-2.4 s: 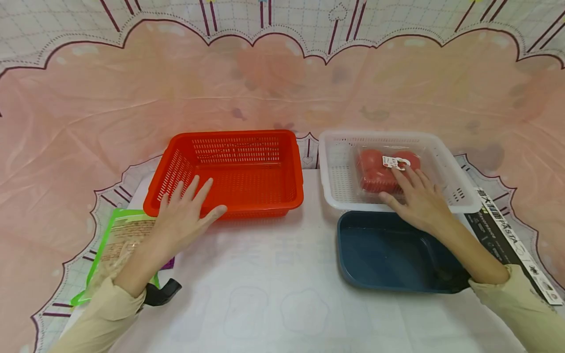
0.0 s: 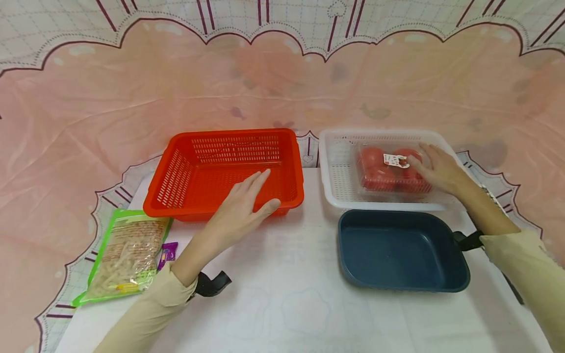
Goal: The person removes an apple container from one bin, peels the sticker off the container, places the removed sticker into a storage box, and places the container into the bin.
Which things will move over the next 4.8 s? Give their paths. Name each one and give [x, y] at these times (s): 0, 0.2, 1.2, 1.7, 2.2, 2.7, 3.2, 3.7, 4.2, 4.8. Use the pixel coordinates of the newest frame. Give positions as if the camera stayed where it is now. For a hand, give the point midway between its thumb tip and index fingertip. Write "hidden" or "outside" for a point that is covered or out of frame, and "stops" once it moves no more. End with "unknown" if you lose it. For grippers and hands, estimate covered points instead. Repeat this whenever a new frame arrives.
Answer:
left hand: [270, 185] [281, 186] [332, 191] [333, 183] stops
right hand: [408, 150] [408, 149] [414, 140] [412, 145] [407, 154] [405, 155] [406, 154] [407, 154] [409, 151] [411, 150]

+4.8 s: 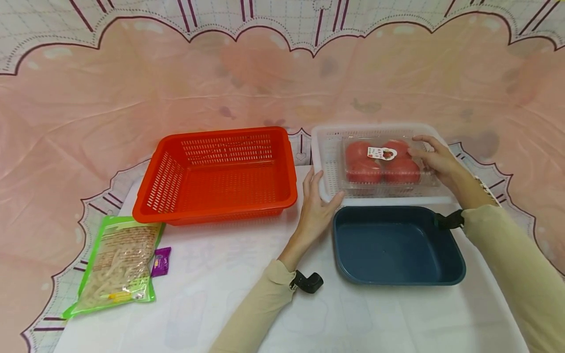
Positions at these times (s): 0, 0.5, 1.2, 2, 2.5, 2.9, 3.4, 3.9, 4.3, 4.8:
white fruit label sticker: [381, 153] [381, 153] [382, 153] [380, 152] [376, 150] [376, 150] [378, 149] [382, 148] [385, 145] [388, 143]
right hand: [403, 144] [403, 144] [406, 145] [402, 140] [399, 130] [399, 125] [402, 126] [409, 130] [416, 132] [417, 134]

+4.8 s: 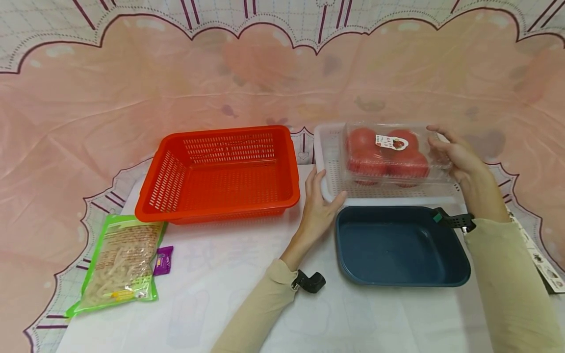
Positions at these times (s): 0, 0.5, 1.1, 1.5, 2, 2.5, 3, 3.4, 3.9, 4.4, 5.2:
clear plastic container of red fruit: [395, 153] [396, 155] [400, 156] [393, 157] [386, 157] [375, 159] [353, 172] [315, 211] [276, 272] [260, 281] [256, 278]
white fruit label sticker: [392, 142] [394, 143] [398, 144] [390, 144] [386, 145] [374, 146] [351, 161] [314, 198] [273, 261] [259, 270] [253, 268]
left hand: [329, 181] [329, 181] [323, 166] [338, 134] [340, 132] [326, 135] [299, 149] [258, 189] [221, 253] [215, 261] [217, 256]
right hand: [422, 133] [424, 134] [430, 132] [424, 132] [420, 133] [411, 132] [390, 145] [358, 178] [316, 233] [295, 248] [284, 250]

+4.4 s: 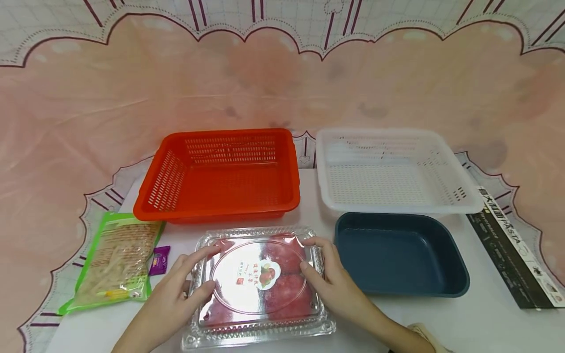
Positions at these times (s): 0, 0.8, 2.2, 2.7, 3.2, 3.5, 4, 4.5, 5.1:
left hand: [215, 264] [216, 258] [214, 247] stops
right hand: [295, 252] [284, 254] [238, 265] stops

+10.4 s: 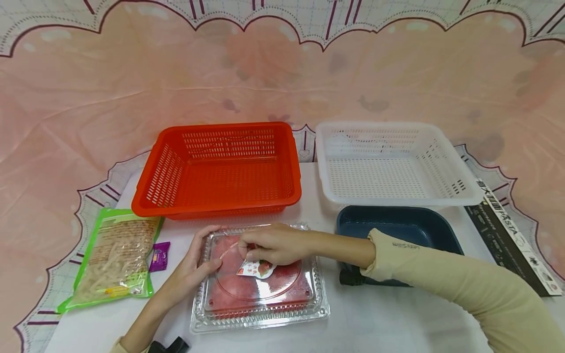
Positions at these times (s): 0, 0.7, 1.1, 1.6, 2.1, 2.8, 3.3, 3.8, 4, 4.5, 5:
white fruit label sticker: [257, 268] [259, 268] [262, 268] [263, 269] [263, 271] [280, 271] [346, 261] [382, 251] [376, 248] [374, 251] [372, 253]
right hand: [242, 259] [246, 261] [251, 263] [257, 264] [264, 265] [286, 266] [337, 250] [368, 243] [365, 240] [362, 242] [361, 246]

